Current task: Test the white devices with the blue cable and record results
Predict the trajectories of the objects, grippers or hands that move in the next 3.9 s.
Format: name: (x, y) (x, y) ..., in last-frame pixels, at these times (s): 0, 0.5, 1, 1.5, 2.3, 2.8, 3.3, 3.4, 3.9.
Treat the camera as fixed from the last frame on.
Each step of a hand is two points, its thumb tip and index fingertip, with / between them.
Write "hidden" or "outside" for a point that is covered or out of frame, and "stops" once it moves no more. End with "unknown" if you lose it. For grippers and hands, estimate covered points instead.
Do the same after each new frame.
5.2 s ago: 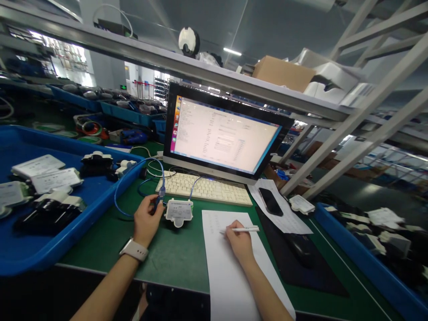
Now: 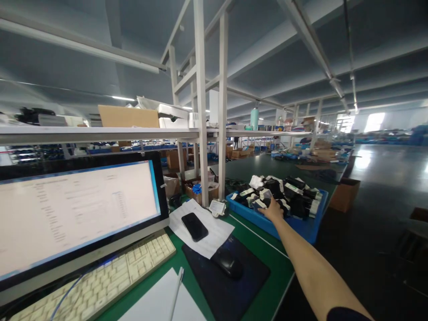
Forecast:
white and black labeled device: (265, 199) (258, 197) outside outside outside outside outside outside outside
right hand: (259, 207)/(269, 196) (251, 199)/(259, 187) outside outside/(61, 314) (193, 252)/(195, 267) (195, 251)/(199, 268) stops

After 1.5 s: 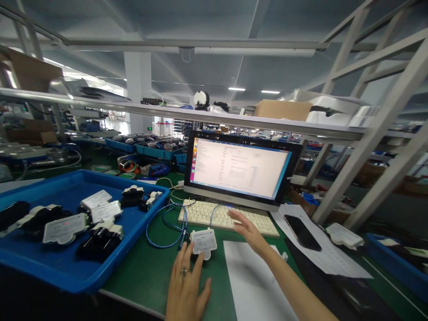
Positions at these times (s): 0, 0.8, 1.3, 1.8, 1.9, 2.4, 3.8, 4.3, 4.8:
left hand: (200, 274)/(204, 252) (203, 258)/(205, 247) (203, 258)/(206, 247) (204, 260)/(206, 250) (204, 261)/(206, 250) (205, 262)/(207, 250) (207, 264)/(206, 251) stops
right hand: (233, 227)/(228, 214) (312, 249)/(311, 263) (312, 251)/(314, 267) (314, 254)/(316, 270) (313, 253)/(316, 270) (311, 252)/(315, 267) (322, 263)/(322, 272) unknown

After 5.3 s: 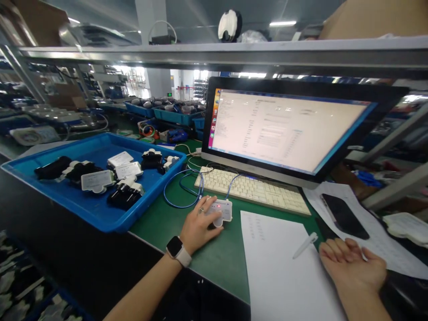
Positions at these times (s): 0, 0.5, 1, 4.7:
blue cable: (182, 174) (182, 174) (182, 174) (183, 160)
black computer mouse: (413, 297) (413, 297) (413, 297) (396, 285)
left hand: (219, 227)/(221, 215) (218, 225)/(221, 214) (203, 208)/(202, 197) (210, 208)/(211, 199)
right hand: (352, 244)/(356, 248) (343, 244)/(356, 252) (341, 244)/(355, 252) (381, 278)/(372, 263)

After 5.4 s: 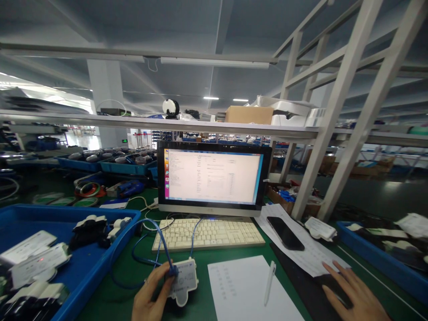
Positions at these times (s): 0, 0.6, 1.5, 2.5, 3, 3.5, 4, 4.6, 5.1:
white pen: (270, 283) (258, 280) (254, 281) (264, 274) (265, 273) (265, 274) (265, 273) (264, 273) (259, 281)
blue cable: (136, 224) (137, 224) (120, 221) (122, 220) stops
black computer mouse: (338, 291) (341, 299) stops
left hand: (171, 281)/(172, 267) (172, 282)/(173, 267) (161, 275)/(153, 264) stops
right hand: (328, 287)/(322, 266) (270, 270)/(265, 278) (250, 263)/(249, 258) (248, 268)/(247, 268) (248, 268)/(248, 270) (248, 268)/(249, 271) (248, 268)/(249, 272) (248, 269)/(249, 272) (234, 280)/(238, 283)

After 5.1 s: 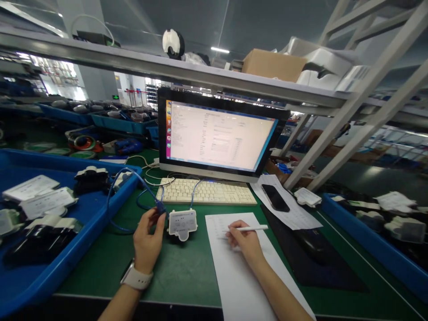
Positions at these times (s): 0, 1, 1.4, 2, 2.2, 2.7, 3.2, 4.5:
white pen: (247, 228) (241, 238) (241, 238) (242, 237) (242, 238) (242, 238) (257, 230) (255, 235)
right hand: (228, 226)/(231, 228) (226, 237)/(232, 244) (227, 237)/(232, 244) (228, 236)/(233, 243) (226, 236)/(231, 244) (227, 234)/(232, 243) (239, 225)/(239, 225) (238, 233)/(241, 235)

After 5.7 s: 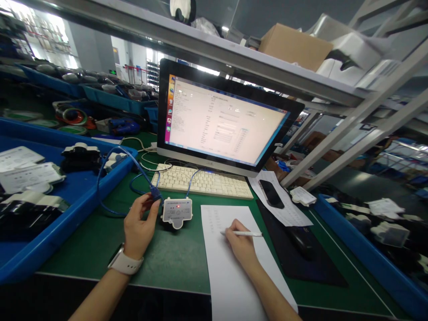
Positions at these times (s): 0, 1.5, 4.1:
white pen: (242, 233) (252, 220) (212, 214)
right hand: (227, 230)/(231, 237) (245, 216)/(252, 232) (373, 225)/(405, 233)

